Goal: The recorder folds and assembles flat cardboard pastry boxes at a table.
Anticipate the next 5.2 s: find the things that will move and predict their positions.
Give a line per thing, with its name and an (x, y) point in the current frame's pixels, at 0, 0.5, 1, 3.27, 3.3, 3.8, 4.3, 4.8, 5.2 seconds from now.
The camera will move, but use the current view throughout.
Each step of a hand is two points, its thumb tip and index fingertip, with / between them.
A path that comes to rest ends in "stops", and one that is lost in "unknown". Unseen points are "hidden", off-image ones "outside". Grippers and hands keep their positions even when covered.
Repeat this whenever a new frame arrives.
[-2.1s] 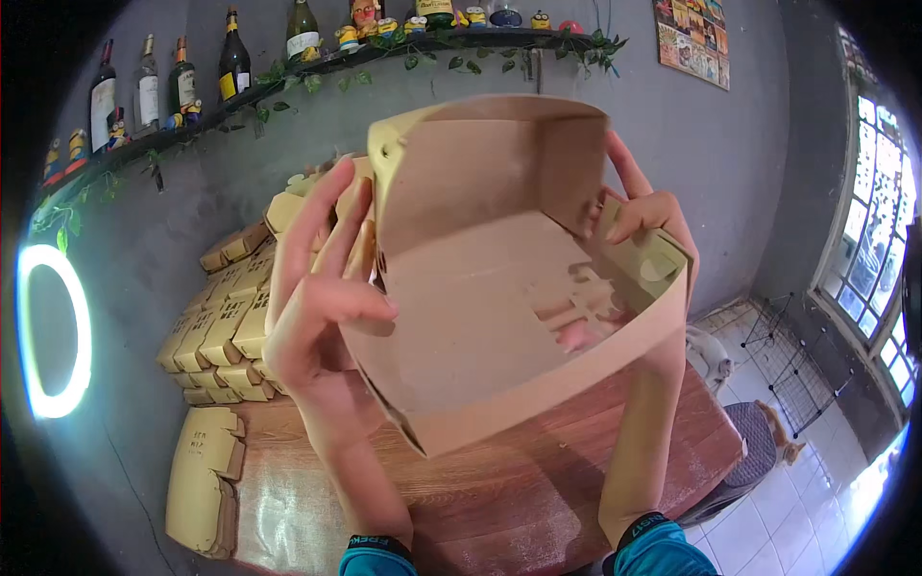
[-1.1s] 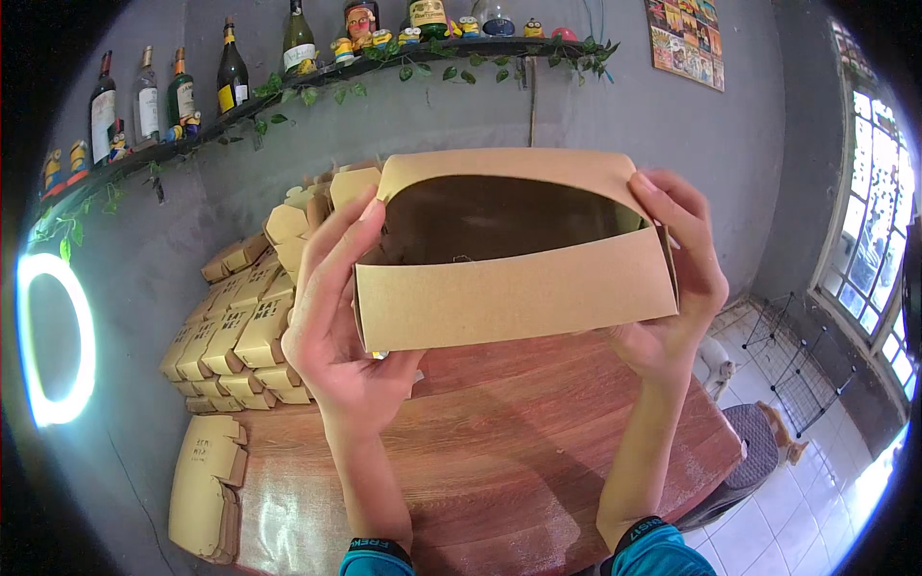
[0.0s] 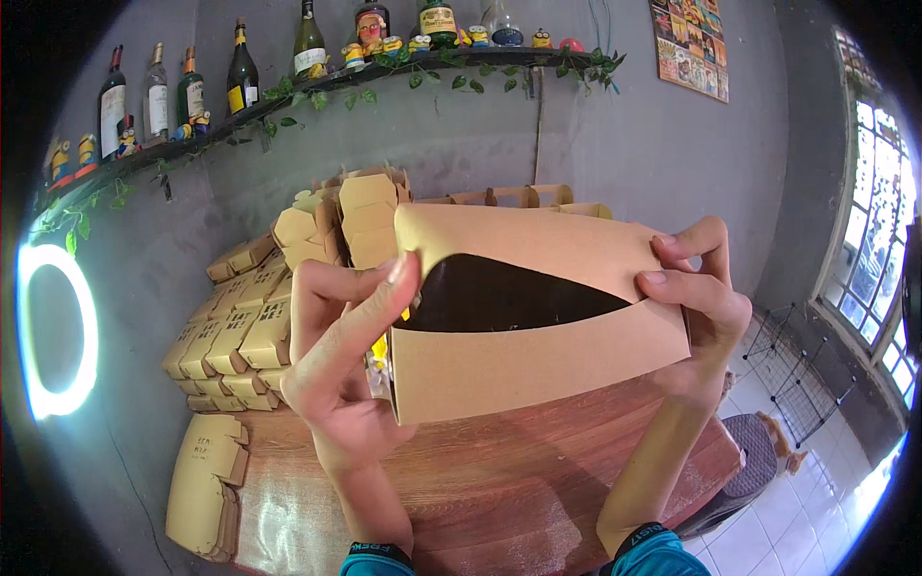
folded brown EAT ME pastry box: (533, 310) (529, 349) (551, 382) (431, 221) (429, 213) (175, 207) (236, 253) (273, 255) (278, 245)
left hand: (456, 346)/(396, 259) (444, 378)/(420, 331) (449, 383)/(433, 368) (473, 308)/(414, 240) (461, 302)/(386, 245) (215, 279)/(150, 275) (238, 274)/(214, 258) (277, 272)/(251, 256) (293, 272)/(282, 250)
right hand: (625, 347)/(635, 278) (592, 387)/(629, 342) (578, 404)/(614, 368) (631, 280)/(600, 186) (612, 284)/(585, 189) (412, 505)/(382, 472) (354, 502)/(339, 479) (366, 504)/(356, 484) (369, 503)/(357, 483)

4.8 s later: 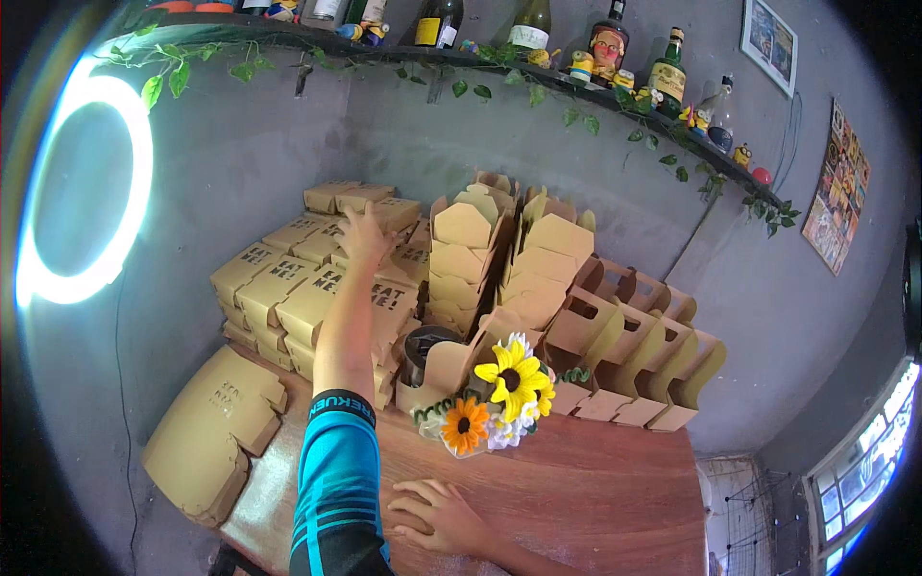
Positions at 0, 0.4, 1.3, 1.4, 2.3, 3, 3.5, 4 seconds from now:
brown die-cut cardboard box blank: (213, 429) (213, 429) (213, 429) (214, 425) (184, 390) (699, 425) (746, 406) (726, 418)
left hand: (389, 235)/(367, 204) (403, 242)/(402, 213) (207, 504)/(181, 459) (210, 502)/(186, 458) (151, 534)/(173, 538) (662, 432)/(676, 381) (712, 460)/(720, 431) (712, 460)/(716, 434)
right hand: (401, 529)/(396, 505) (405, 528)/(399, 505) (404, 527)/(398, 506) (405, 525)/(399, 504) (413, 539)/(407, 474) (706, 486)/(782, 446) (694, 475)/(761, 415) (694, 466)/(722, 430)

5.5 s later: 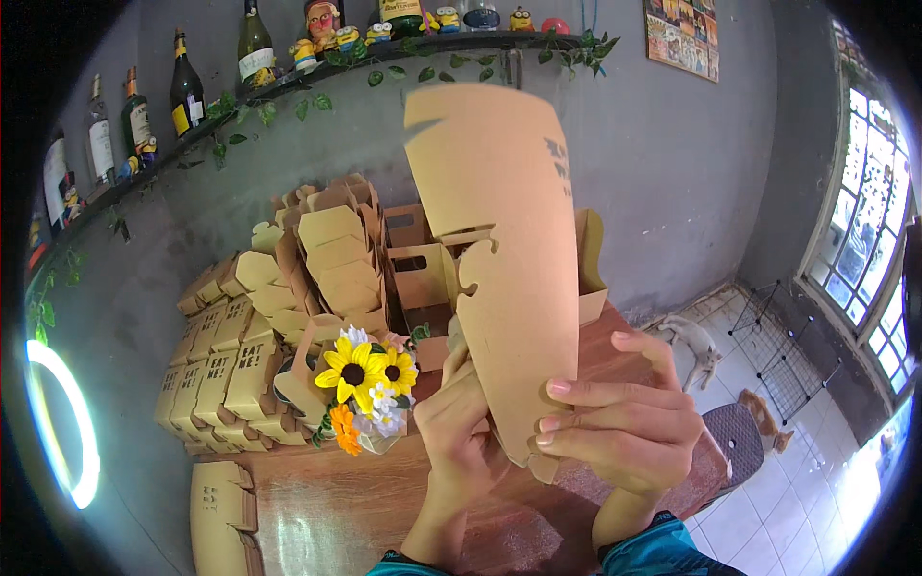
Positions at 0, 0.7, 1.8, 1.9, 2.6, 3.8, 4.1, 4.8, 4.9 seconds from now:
brown die-cut cardboard box blank: (511, 266) (582, 255) (468, 244) (460, 249) (481, 240) (393, 226) (468, 250) (448, 264) (454, 262)
left hand: (530, 404)/(518, 372) (520, 431)/(539, 386) (528, 396)/(487, 362) (534, 410)/(493, 360) (506, 372)/(493, 355) (478, 375)/(472, 345) (479, 375)/(491, 349) (481, 379)/(485, 371) (489, 383)/(491, 376)
right hand: (556, 441)/(551, 446) (537, 401)/(550, 350) (526, 417)/(518, 398) (523, 422)/(525, 396) (530, 354)/(527, 319) (510, 361)/(515, 334) (492, 400)/(503, 360) (507, 364)/(534, 366) (513, 364)/(541, 367)

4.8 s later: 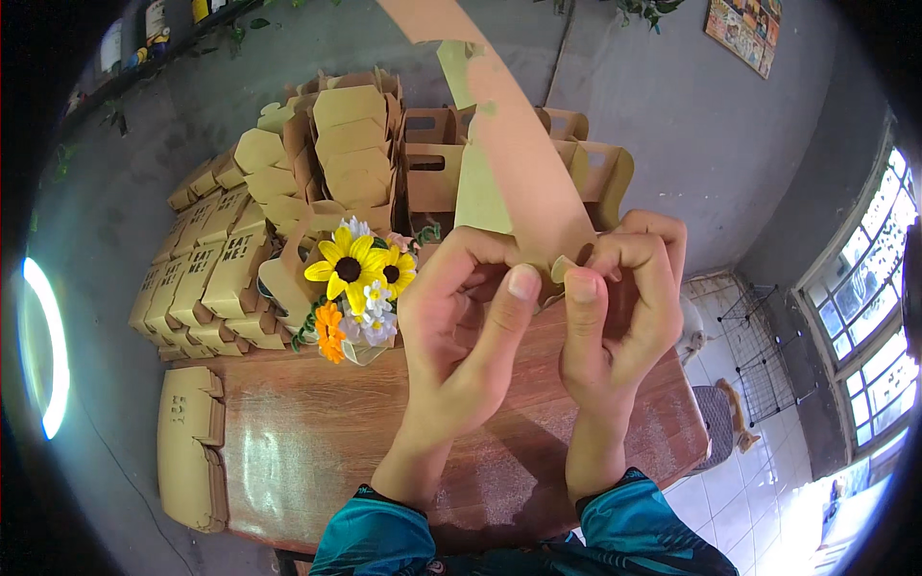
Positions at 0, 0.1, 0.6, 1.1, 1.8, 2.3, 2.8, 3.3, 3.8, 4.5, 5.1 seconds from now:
brown die-cut cardboard box blank: (507, 130) (514, 131) (515, 133) (559, 126) (498, 94) (454, 77) (510, 82) (613, 123) (629, 106) (550, 255) (647, 186)
left hand: (525, 270)/(530, 263) (532, 279)/(532, 272) (537, 281)/(535, 275) (518, 278)/(517, 274) (524, 252)/(514, 241) (528, 272)/(522, 269) (549, 297)/(546, 277) (622, 345)/(574, 261) (583, 356)/(574, 299) (536, 391)/(548, 336) (537, 350)/(525, 243)
right hand: (552, 262)/(583, 270) (561, 263)/(590, 273) (564, 260)/(593, 273) (546, 279)/(570, 263) (561, 248)/(569, 239) (576, 270)/(619, 247) (582, 321)/(638, 292) (625, 340)/(663, 313) (586, 389)/(641, 268) (554, 373)/(565, 322) (545, 441)/(629, 328)

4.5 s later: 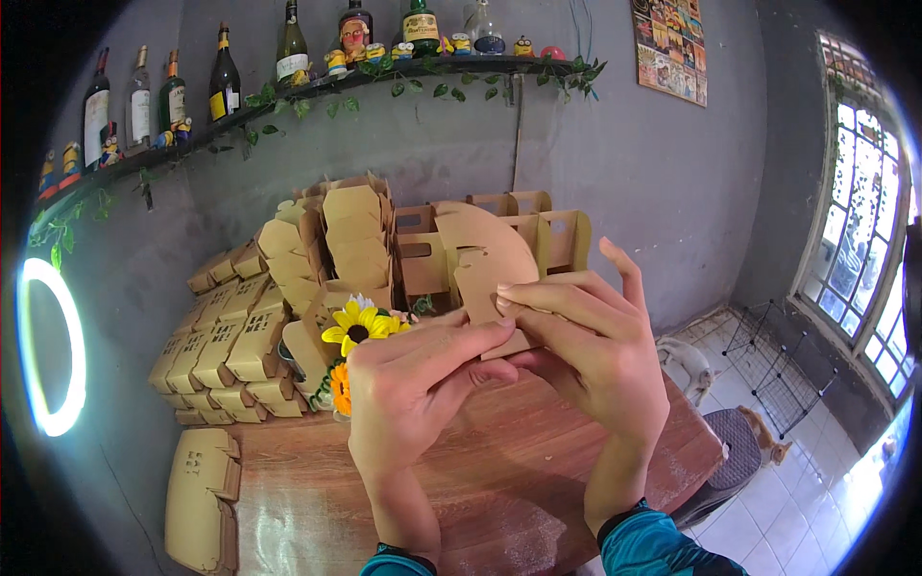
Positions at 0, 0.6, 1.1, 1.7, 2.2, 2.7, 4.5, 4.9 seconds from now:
brown die-cut cardboard box blank: (493, 266) (533, 203) (515, 227) (439, 252) (508, 239) (487, 251) (442, 249) (507, 251)
left hand: (504, 369)/(498, 317) (490, 322)/(471, 256) (519, 340)/(526, 294) (471, 356)/(502, 311) (489, 314)/(473, 320) (480, 316)/(473, 264) (466, 298)/(474, 276) (496, 310)/(498, 292)
right hand: (519, 361)/(513, 311) (509, 388)/(538, 283) (534, 318)/(570, 227) (514, 337)/(501, 275) (529, 309)/(543, 248) (489, 313)/(509, 224) (528, 301)/(497, 273) (526, 279)/(538, 242)

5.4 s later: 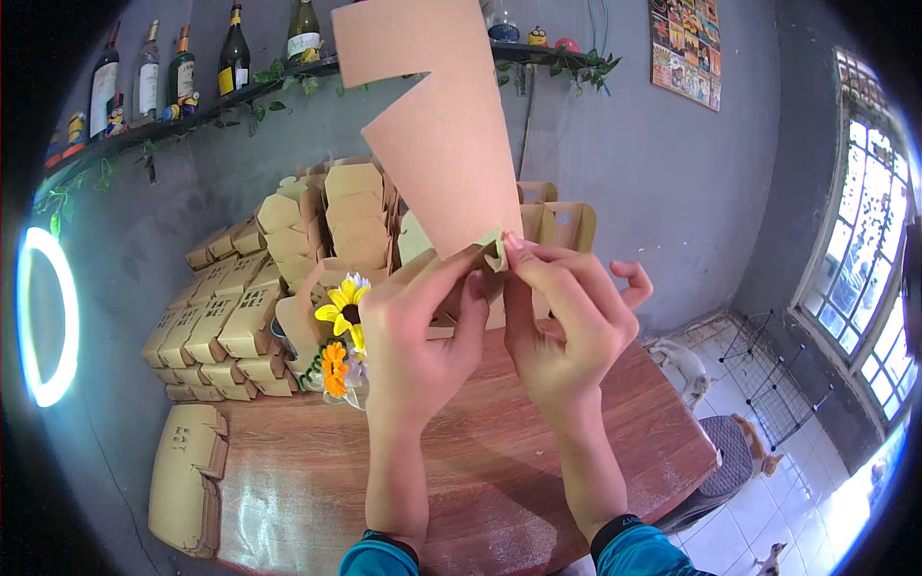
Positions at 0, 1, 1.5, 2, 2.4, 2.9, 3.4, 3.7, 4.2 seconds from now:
brown die-cut cardboard box blank: (461, 187) (477, 171) (492, 211) (509, 232) (498, 244) (449, 241) (454, 246) (462, 248) (465, 248)
left hand: (474, 280)/(481, 251) (441, 258)/(447, 252) (486, 310)/(480, 271) (494, 329)/(484, 278) (496, 330)/(499, 247) (457, 316)/(446, 261) (455, 307)/(445, 290) (451, 308)/(441, 289) (457, 317)/(446, 302)
right hand: (518, 271)/(515, 255) (509, 279)/(541, 199) (527, 293)/(533, 240) (535, 304)/(549, 255) (534, 292)/(534, 254) (511, 303)/(499, 271) (517, 293)/(495, 262) (511, 301)/(491, 261) (505, 306)/(504, 278)

